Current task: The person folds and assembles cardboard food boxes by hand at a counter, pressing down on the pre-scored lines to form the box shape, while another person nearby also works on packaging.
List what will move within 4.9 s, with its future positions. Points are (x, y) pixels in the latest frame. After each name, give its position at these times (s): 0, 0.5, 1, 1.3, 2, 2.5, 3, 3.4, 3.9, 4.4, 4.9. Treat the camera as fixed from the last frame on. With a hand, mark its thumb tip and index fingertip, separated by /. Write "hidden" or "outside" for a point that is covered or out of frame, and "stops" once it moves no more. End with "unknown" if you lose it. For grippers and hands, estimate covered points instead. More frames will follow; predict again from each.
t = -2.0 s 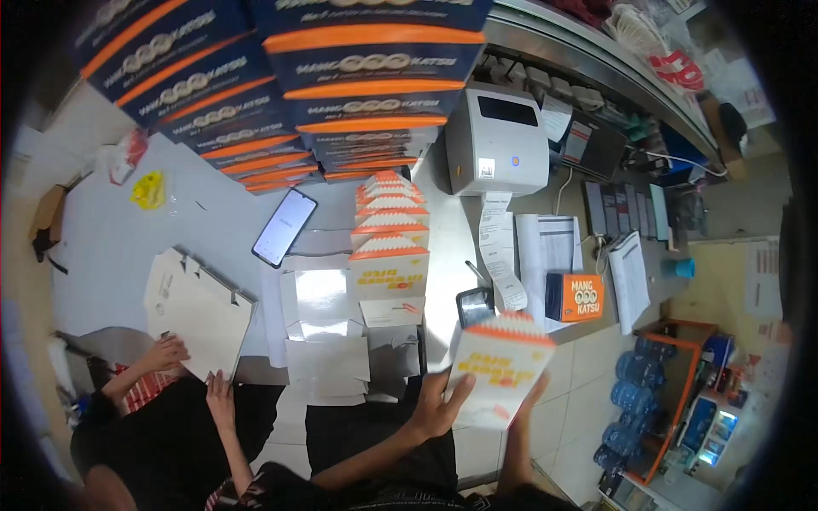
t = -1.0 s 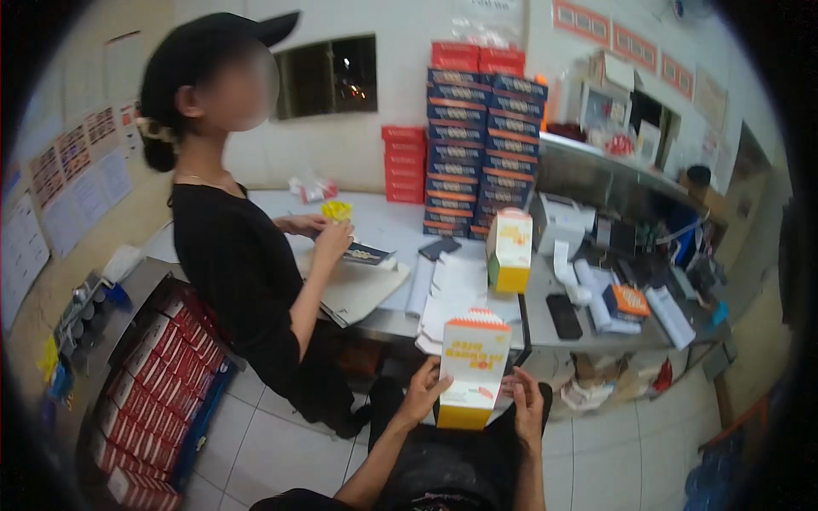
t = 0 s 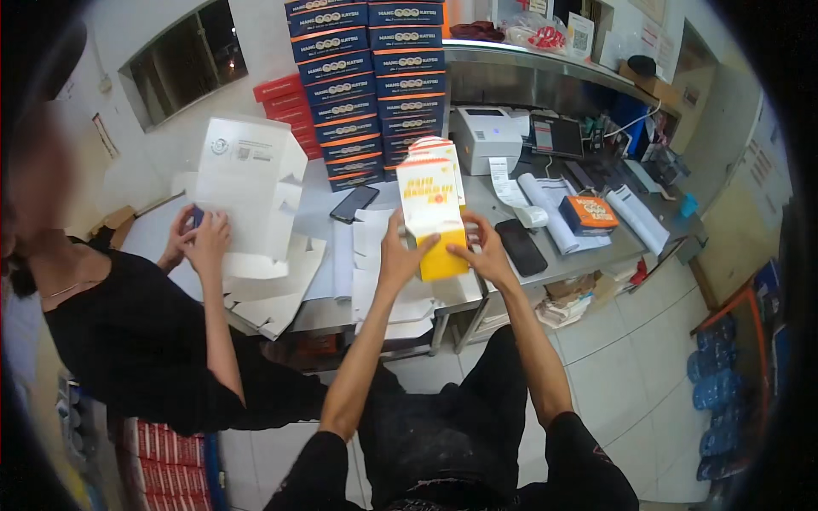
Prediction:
white, yellow and green food box: (435, 220) (455, 206) (470, 194) (449, 183) (441, 192) stops
long white printed receipt: (511, 194) (511, 194) (511, 194) (511, 194) (511, 194) (511, 194) (511, 194) (518, 195) (520, 227) (456, 349) (552, 372)
white, yellow and green food box: (381, 275) (381, 275) (381, 275) (381, 275) (381, 275) (381, 275) (398, 266) stops
left hand: (435, 238)/(405, 209) (459, 224)/(433, 196) (471, 217)/(450, 192) (456, 194)/(433, 183) (439, 210)/(420, 191) (401, 325)/(404, 304) (391, 305)/(392, 291) (486, 261)/(492, 254) (482, 177)/(486, 153) (515, 211)/(517, 208) (507, 397)/(518, 376)
right hand: (449, 251)/(462, 216) (462, 220)/(476, 196) (481, 215)/(488, 187) (467, 191)/(469, 184) (444, 197)/(449, 181) (500, 372)/(529, 349) (515, 304)/(531, 287) (531, 209)/(546, 205) (528, 237)/(521, 237) (471, 371)/(466, 360) (595, 355)/(601, 328)

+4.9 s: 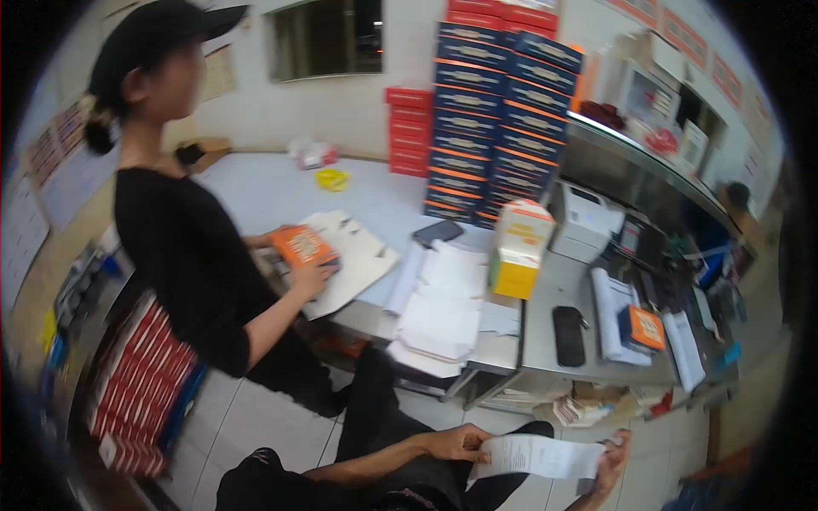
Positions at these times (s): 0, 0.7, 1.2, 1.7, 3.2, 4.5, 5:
long white printed receipt: (539, 456) (347, 244) (359, 242) (369, 239) hidden hidden hidden
white, yellow and green food box: (442, 307) (442, 307) (442, 307) (439, 300) (425, 332) (477, 441) (481, 424)
left hand: (488, 462)/(507, 447) (375, 399)/(380, 388) (434, 366)/(441, 345) (428, 313)/(429, 309) (414, 332)/(416, 329) (453, 446)/(459, 437) (453, 434)/(453, 438)
right hand: (586, 456)/(602, 433) (344, 267)/(351, 248) (478, 358)/(493, 342) (499, 449)/(520, 446) (466, 362)/(475, 354) (473, 449)/(473, 447) (477, 441)/(482, 439)

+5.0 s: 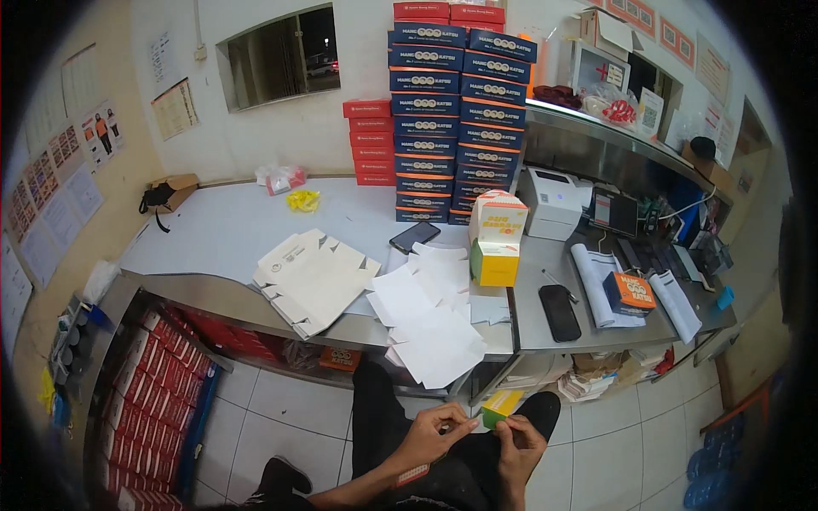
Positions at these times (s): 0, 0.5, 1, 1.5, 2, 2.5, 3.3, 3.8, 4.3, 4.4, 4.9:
white, yellow and green food box: (496, 409) (502, 397) (497, 401) (512, 406) (485, 374) (465, 371) (475, 361) (506, 370) (599, 325) (555, 347) (485, 401)
left hand: (470, 424)/(471, 427) (475, 434)/(468, 432) (471, 429)/(464, 425) (472, 396)/(475, 384) (473, 390)/(464, 375) (479, 399)/(480, 391) (472, 390)/(474, 385) (488, 413)/(504, 393) (508, 436)/(506, 403) (495, 408)/(476, 369) (467, 403)/(479, 394)
right hand: (495, 426)/(500, 423) (487, 429)/(498, 426) (470, 428)/(481, 423) (485, 418)/(499, 398) (509, 403)/(513, 394) (494, 399)/(496, 392) (482, 397)/(485, 384) (503, 398)/(531, 385) (568, 396)/(573, 387) (503, 397)/(501, 387) (510, 387)/(489, 392)

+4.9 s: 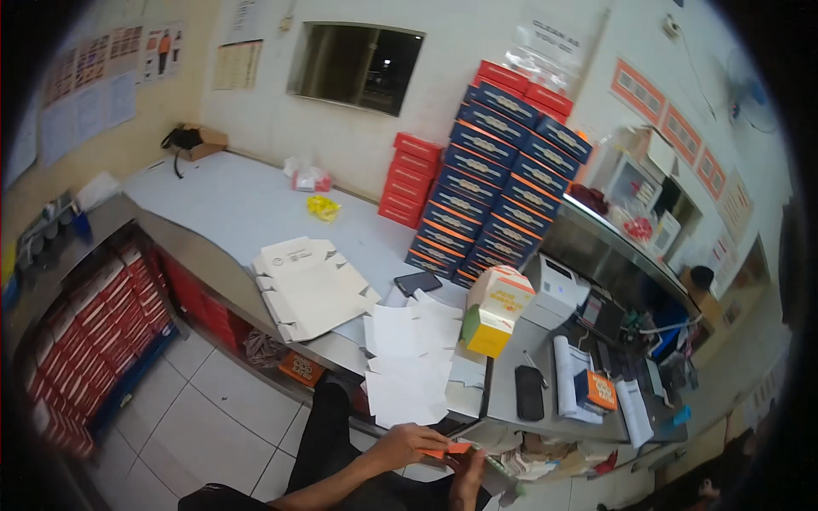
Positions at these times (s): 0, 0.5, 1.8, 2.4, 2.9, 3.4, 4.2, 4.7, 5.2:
white, yellow and green food box: (447, 452) (466, 446) (459, 434) (446, 450) (418, 456) (403, 426) (379, 426) (394, 438) (391, 440)
left hand: (430, 450)/(445, 444) (431, 452)/(436, 442) (426, 432)/(422, 427) (422, 429)/(420, 412) (429, 453)/(437, 436) (444, 444)/(441, 435) (424, 440)/(424, 429) (429, 454)/(429, 442) (428, 457)/(429, 444)
right hand: (475, 445)/(451, 446) (468, 442)/(467, 442) (434, 434)/(440, 429) (478, 436)/(482, 432) (457, 451)/(464, 444) (462, 446)/(464, 441) (429, 436)/(428, 431) (439, 443)/(445, 437) (439, 442)/(446, 438)

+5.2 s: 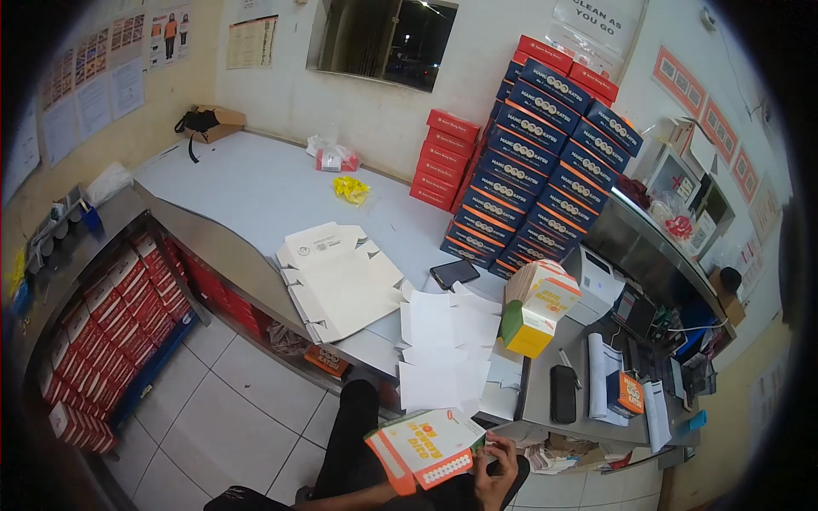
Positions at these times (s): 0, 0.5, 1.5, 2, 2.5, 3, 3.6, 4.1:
white, yellow and green food box: (428, 448) (449, 451) (481, 430) (488, 461) (462, 474) (465, 480) (479, 466) (493, 449)
left hand: (464, 467)/(465, 453) (465, 472)/(467, 457) (508, 472)/(509, 456) (476, 451)/(467, 425) (459, 463)/(467, 456) (469, 461)/(470, 456) (475, 462)/(474, 459) (477, 456)/(472, 456)
right hand: (477, 453)/(485, 449) (492, 466)/(498, 464) (503, 463)/(508, 460) (506, 475)/(532, 474) (495, 469)/(487, 475) (484, 461)/(485, 459) (481, 462)/(483, 461) (479, 456)/(480, 456)

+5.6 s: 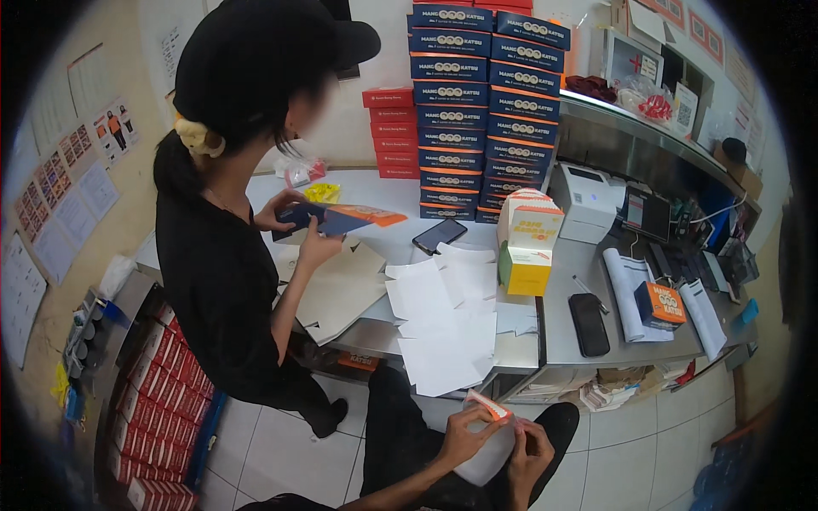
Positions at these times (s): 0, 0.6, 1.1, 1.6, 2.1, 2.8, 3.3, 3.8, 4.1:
white, yellow and green food box: (487, 432) (484, 414) (495, 424) (491, 457) (499, 404) (531, 405) (538, 291) (538, 262) (533, 246)
left hand: (501, 423)/(497, 416) (493, 421)/(494, 411) (496, 437)/(503, 424) (502, 426)/(505, 420) (490, 411)/(471, 375) (523, 417)/(524, 380) (537, 305)/(515, 268) (533, 259)/(517, 240) (531, 241)/(511, 228)
right hand: (519, 428)/(520, 425) (508, 428)/(509, 424) (510, 425)/(520, 419) (524, 418)/(521, 427) (506, 444)/(511, 433) (544, 396)/(552, 380) (542, 303)/(560, 280) (547, 260)/(555, 247) (541, 268)/(556, 245)

